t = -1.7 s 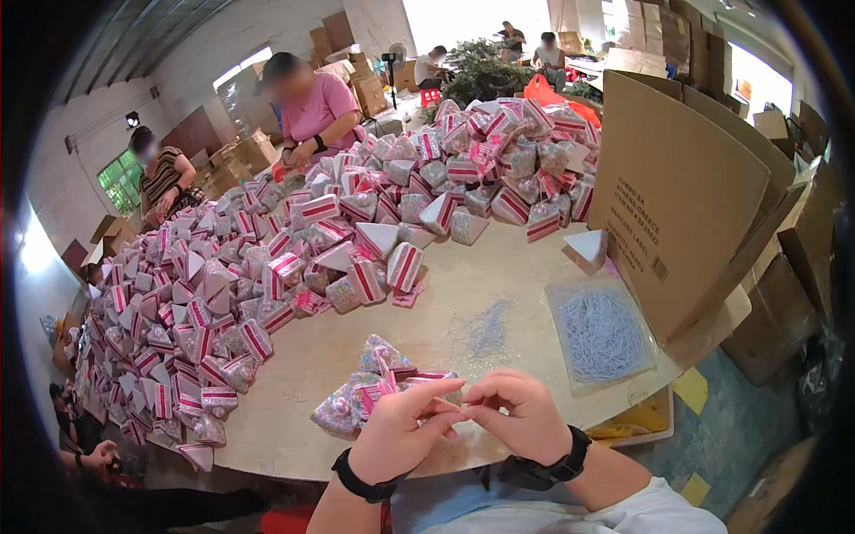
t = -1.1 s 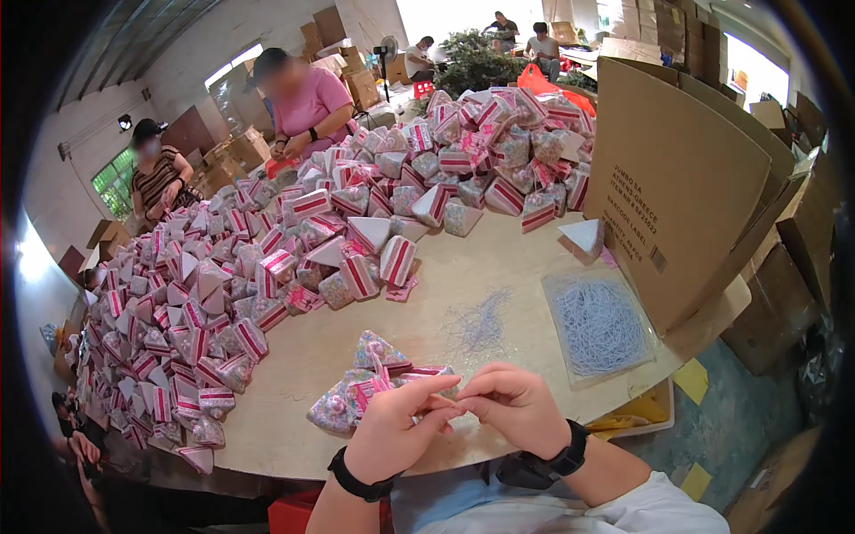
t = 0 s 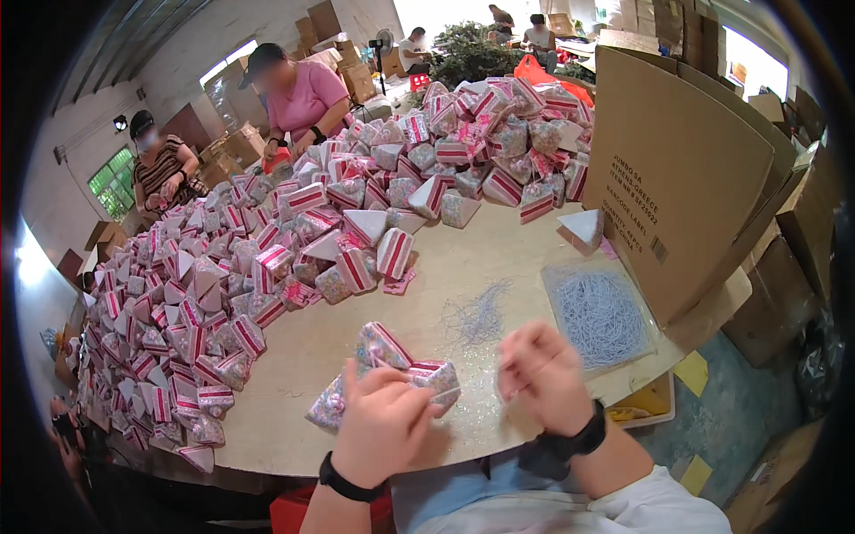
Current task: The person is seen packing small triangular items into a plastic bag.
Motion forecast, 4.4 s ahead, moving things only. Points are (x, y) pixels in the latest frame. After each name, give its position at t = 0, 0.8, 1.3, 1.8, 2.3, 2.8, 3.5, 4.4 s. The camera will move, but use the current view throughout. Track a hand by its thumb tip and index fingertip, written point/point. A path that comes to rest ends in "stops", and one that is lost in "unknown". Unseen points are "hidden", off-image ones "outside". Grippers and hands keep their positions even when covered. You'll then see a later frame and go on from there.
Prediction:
bunch of pink triangular packets: (385, 375) (374, 345) (357, 419) (377, 371) (388, 370) (391, 369) (375, 375) (371, 183)
left hand: (429, 407)/(429, 395) (309, 373)/(313, 330) (370, 469)/(380, 475) (341, 391)/(355, 393) (393, 413)/(377, 414) (392, 407)/(394, 415) (397, 470)/(392, 489) (381, 445)/(383, 460)
right hand: (516, 350)/(511, 357) (472, 345)/(472, 349) (429, 432)/(428, 433) (445, 442)/(442, 441) (426, 433)/(424, 428) (401, 425)/(398, 414) (362, 374)/(355, 376) (414, 136)/(405, 129)

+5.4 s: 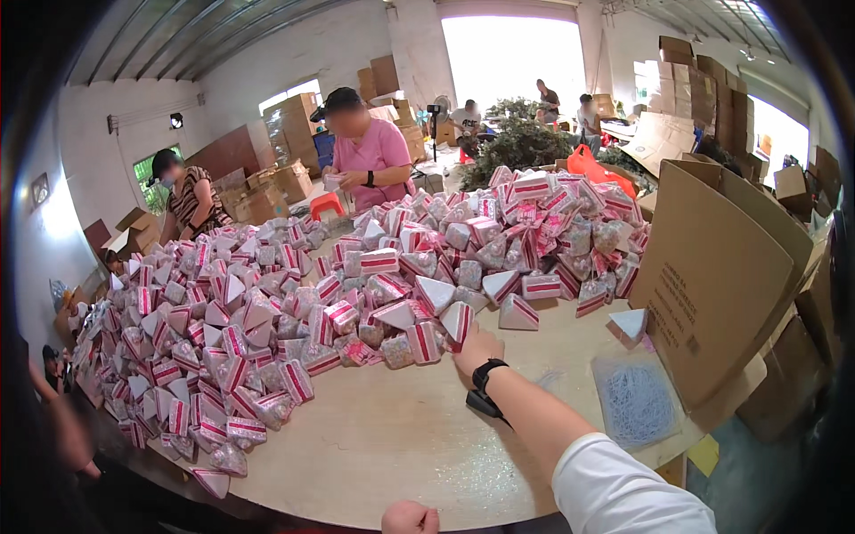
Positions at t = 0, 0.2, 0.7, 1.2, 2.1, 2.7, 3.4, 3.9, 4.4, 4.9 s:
pink-striped triangular packet: (423, 342) (423, 342) (424, 430) (407, 438) (379, 408) hidden hidden hidden (407, 506) (374, 517)
pink-striped triangular packet: (457, 323) (460, 327) (462, 430) (457, 439) (514, 488) (519, 493) (507, 489) (493, 501) (458, 497) (396, 532)
left hand: (433, 510)/(426, 522) (434, 510)/(428, 522) (465, 491)/(442, 455) (447, 475)/(446, 438) (381, 441)/(377, 420) (481, 471)/(487, 463) (470, 465)/(471, 436) (468, 482)/(487, 460) (458, 498)/(462, 476) (380, 518)/(375, 511)
right hand: (452, 352)/(474, 331) (465, 355)/(477, 339) (474, 462)/(469, 457) (481, 452)/(468, 451) (487, 466)/(480, 458) (492, 477)/(486, 466) (487, 450)/(482, 443) (479, 473)/(469, 456) outside/(487, 519) (456, 491)/(449, 487)

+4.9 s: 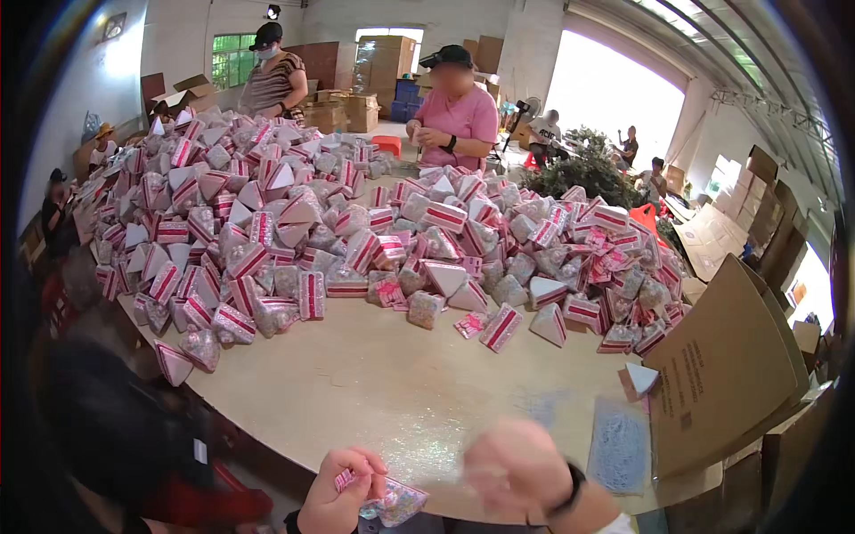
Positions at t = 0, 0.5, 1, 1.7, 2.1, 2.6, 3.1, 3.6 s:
pink-striped triangular packet: (367, 473) (326, 470) (283, 464) (321, 448) (296, 457) (266, 467) (292, 475) (236, 492)
pink-striped triangular packet: (398, 502) (343, 497) (348, 466) (344, 483) (341, 491) (319, 510) hidden hidden
pink-striped triangular packet: (501, 327) (537, 325) (434, 429) (432, 464) (386, 496) (358, 513) (378, 524) hidden
pink-striped triangular packet: hidden hidden (374, 305) (374, 305) (374, 305) (457, 369) (516, 397) (516, 397)
pink-striped triangular packet: hidden hidden hidden (375, 354) (375, 354) (375, 354) (372, 340) (368, 326)
left hand: (368, 476)/(369, 468) (307, 475)/(317, 472) (326, 469)/(333, 451) (390, 465)/(380, 461) (325, 463)/(323, 480) (313, 481)/(311, 496) (341, 504)/(340, 511) (298, 503)/(297, 518)
right hand: (473, 476)/(469, 469) (488, 341)/(489, 337) (437, 401)/(440, 395) (400, 500)/(385, 478) (393, 342)/(396, 320) (468, 381)/(475, 355) (347, 364)/(357, 333) (361, 370)/(367, 316)

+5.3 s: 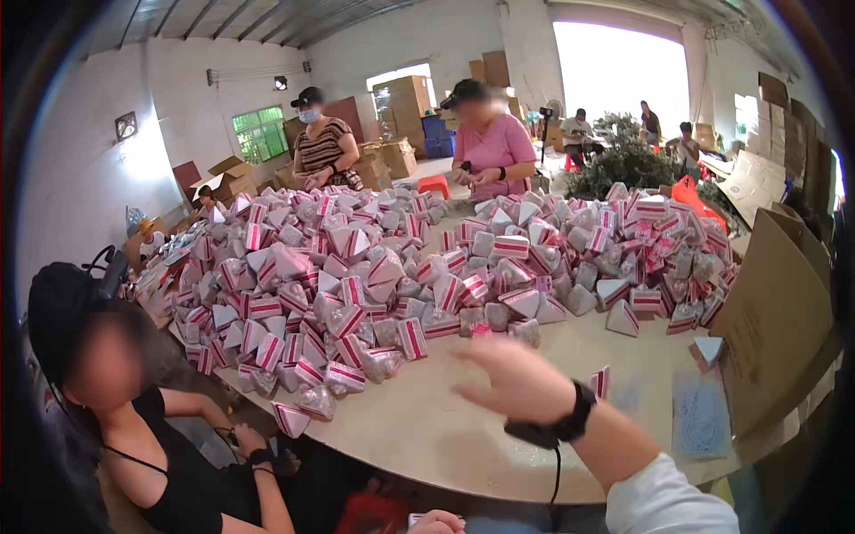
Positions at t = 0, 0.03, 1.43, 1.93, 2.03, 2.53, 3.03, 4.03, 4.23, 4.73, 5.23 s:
pink-striped triangular packet: (597, 383) (597, 383) hidden hidden hidden (669, 399) (694, 402) (735, 404) stops
glittery triangular packet with pink tag: (524, 334) (524, 334) (524, 334) (524, 334) (524, 334) (524, 334) (524, 334) (526, 338) (560, 340) (647, 388) (670, 383)
cluster of glittery packets with pink tags: hidden hidden (659, 505) (716, 494) (716, 492) (698, 485) (742, 412) (722, 428) (719, 429) (718, 443) (701, 440)
left hand: (469, 532)/outside (467, 529)/outside (668, 508)/(675, 486) (644, 501)/(639, 478) (633, 492)/(629, 464) (624, 435)/(618, 402) (643, 418)/(639, 390) (518, 362)/(498, 332) (555, 371)/(532, 345) (603, 395)/(598, 377) (637, 406)/(655, 404)
right hand: (462, 399)/(455, 364) (468, 421)/(458, 387) (653, 508)/(648, 499) (737, 494)/(733, 488) (736, 492)/(733, 486) (713, 484)/(708, 481) (764, 423)/(764, 412) (744, 424)/(740, 420) (740, 429)/(736, 424) (735, 445)/(732, 440) (709, 426)/(702, 421)

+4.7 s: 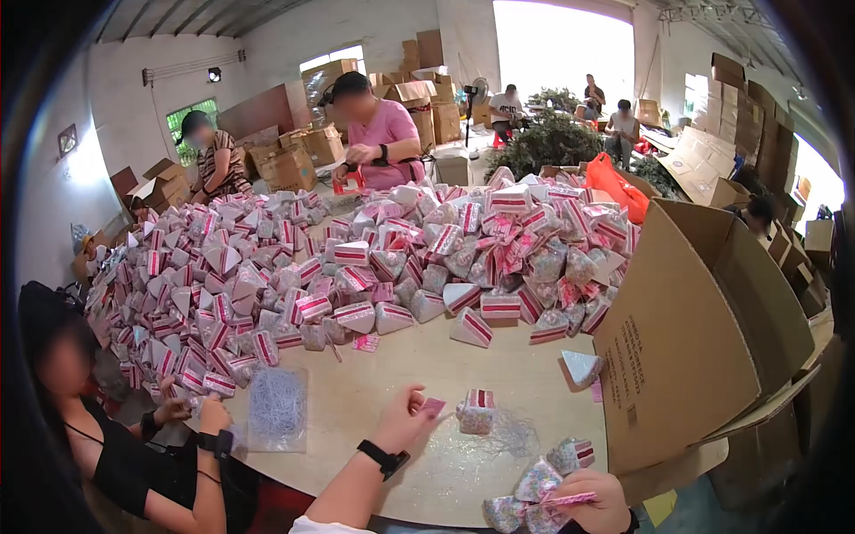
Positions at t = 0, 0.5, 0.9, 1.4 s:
glittery triangular packet with pink tag: (474, 411) (438, 431) (442, 430) (458, 436)
cluster of glittery packets with pink tags: (532, 501) (488, 498) (476, 498) (485, 496)
left hand: (428, 412)/(424, 393) (418, 442)/(435, 446) (444, 493)/(444, 489) (484, 466)/(493, 429)
right hand: (560, 507)/(555, 500) (507, 484)/(494, 477) (471, 477)/(453, 470) (478, 465)/(464, 462)

